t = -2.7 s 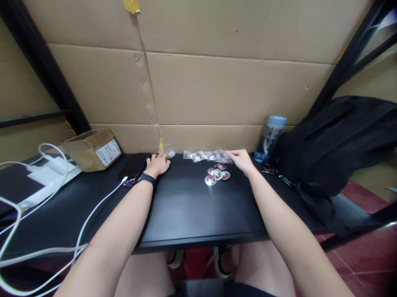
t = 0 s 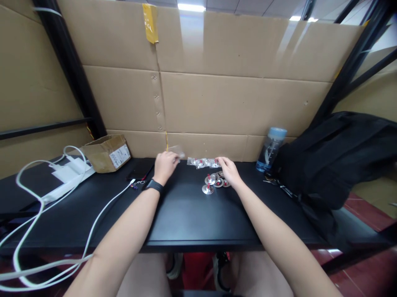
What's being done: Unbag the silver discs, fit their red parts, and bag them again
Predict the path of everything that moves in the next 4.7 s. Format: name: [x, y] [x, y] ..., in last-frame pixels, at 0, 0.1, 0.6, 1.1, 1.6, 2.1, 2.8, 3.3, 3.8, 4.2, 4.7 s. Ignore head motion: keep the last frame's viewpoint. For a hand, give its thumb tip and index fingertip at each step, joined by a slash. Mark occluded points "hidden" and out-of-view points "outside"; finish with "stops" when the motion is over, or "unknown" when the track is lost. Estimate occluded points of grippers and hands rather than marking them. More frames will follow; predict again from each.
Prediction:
clear plastic bag: [177, 152] [166, 154] [173, 157] stops
clear plastic bag: [213, 163] [213, 163] [213, 163] [224, 165] [233, 166] [229, 161] [228, 168] [227, 169] [226, 162] [221, 162] [211, 162]
silver disc with red part: hidden hidden [218, 163] [224, 165] [234, 167] [230, 163] [227, 172] [226, 175] [227, 179] [227, 179] hidden
left hand: [178, 159]/[179, 160] [170, 158]/[171, 158] [178, 167]/[178, 161] [190, 170]/[191, 163] [195, 174]/[197, 167] [195, 174]/[197, 167] [194, 174]/[197, 168] [195, 174]/[197, 168] [195, 174]/[197, 168] [206, 176]/[206, 163] [209, 171]/[211, 172]
right hand: [219, 158]/[214, 160] [220, 160]/[217, 162] [223, 163]/[220, 165] [232, 166]/[229, 164] [234, 169]/[232, 165] [229, 159]/[231, 160] [226, 158]/[229, 162] [226, 158]/[228, 161] [231, 152]/[232, 156] [227, 153]/[227, 158] [211, 168]/[212, 163]

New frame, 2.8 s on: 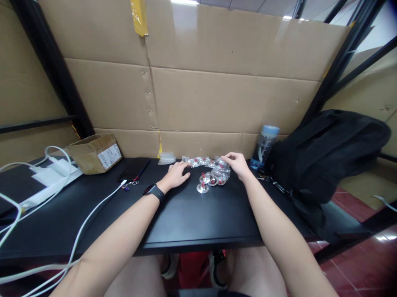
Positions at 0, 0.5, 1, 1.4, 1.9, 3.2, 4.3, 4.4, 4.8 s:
clear plastic bag: [221, 167] [221, 167] [220, 161] [215, 160] [204, 161] [167, 157] stops
clear plastic bag: hidden hidden hidden hidden hidden [211, 162] [231, 162] [231, 159] [212, 163]
silver disc with red part: hidden hidden hidden hidden hidden hidden [233, 163] [234, 159] [217, 164]
left hand: [189, 173]/[191, 167] [189, 173]/[192, 167] [189, 174]/[192, 167] [200, 176]/[201, 162] [203, 170]/[206, 170] [167, 165]/[171, 162] [171, 167]/[173, 162] [172, 167]/[174, 162] [189, 168]/[194, 161]
right hand: [220, 157]/[223, 161] [221, 156]/[222, 160] [226, 151]/[226, 155] [221, 151]/[221, 156] [206, 167]/[207, 161] [213, 165]/[213, 154] [233, 163]/[230, 161] [231, 159]/[231, 156] [212, 165]/[216, 164]

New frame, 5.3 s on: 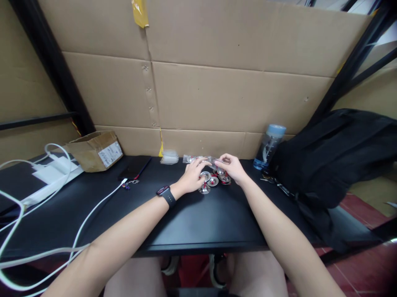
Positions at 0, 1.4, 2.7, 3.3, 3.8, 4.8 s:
clear plastic bag: [213, 163] [219, 164] [171, 151] [169, 154] stops
silver disc with red part: [218, 167] [218, 171] [216, 175] [216, 175] [216, 175] hidden
left hand: [202, 176]/[211, 165] [209, 186]/[215, 186] [169, 157]/[171, 160] [172, 165]/[173, 158] [171, 166]/[173, 163] [214, 178]/[198, 123]
right hand: [215, 163]/[220, 162] [222, 153]/[226, 157] [222, 153]/[220, 155] [218, 156]/[216, 159] [215, 157]/[215, 163] [220, 156]/[219, 162]

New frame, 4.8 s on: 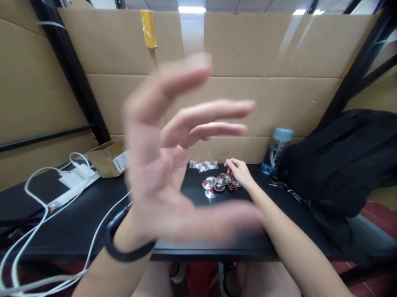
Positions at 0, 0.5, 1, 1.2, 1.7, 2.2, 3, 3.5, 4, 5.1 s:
clear plastic bag: hidden hidden hidden hidden hidden [199, 164] [216, 171] [214, 176] [215, 167] [177, 160]
silver disc with red part: hidden hidden hidden hidden hidden [198, 162] [218, 167] [213, 179] [213, 175] [213, 175]
right hand: [226, 162]/[226, 168] [227, 162]/[226, 168] [227, 162]/[226, 168] [226, 162]/[226, 169] [227, 162]/[227, 170] [228, 164]/[228, 171] [219, 166]/[218, 170] [218, 168]/[216, 171] [221, 166]/[222, 161] [220, 169]/[219, 168]

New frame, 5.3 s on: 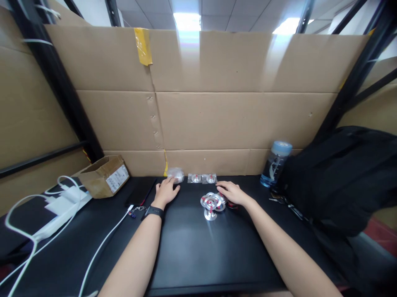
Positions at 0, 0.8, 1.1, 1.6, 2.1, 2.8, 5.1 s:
clear plastic bag: [209, 178] [234, 186] [233, 179] [222, 188] [223, 187] [224, 189] [201, 211]
silver disc with red part: [209, 178] [236, 186] [237, 179] [223, 194] [225, 192] [224, 193] [224, 195]
left hand: [178, 186]/[179, 180] [193, 187]/[198, 185] [199, 187]/[204, 183] [216, 200]/[220, 193] [219, 207]/[226, 204] [220, 212]/[228, 208] unknown
right hand: [218, 189]/[214, 187] [239, 192]/[231, 184] [234, 180]/[233, 176] [224, 180]/[224, 182] [228, 176]/[223, 181] [228, 178]/[226, 172] [206, 210]/[197, 197]

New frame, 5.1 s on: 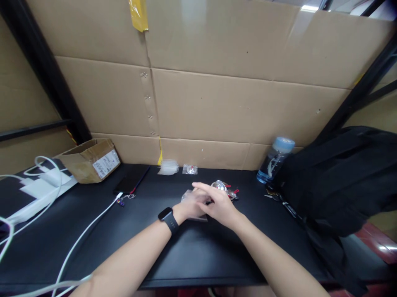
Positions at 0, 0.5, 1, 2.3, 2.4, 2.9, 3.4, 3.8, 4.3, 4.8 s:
clear plastic bag: [194, 203] [188, 204] [175, 205] [198, 190] [190, 201] [166, 210] [209, 177] stops
right hand: [200, 203]/[191, 189] [197, 205]/[184, 202] [190, 221]/[176, 204] [204, 195]/[194, 192] [197, 201]/[187, 196] [184, 221]/[161, 222] [219, 182]/[212, 167] [215, 186]/[208, 170] [214, 179]/[213, 172] [213, 182]/[214, 171]

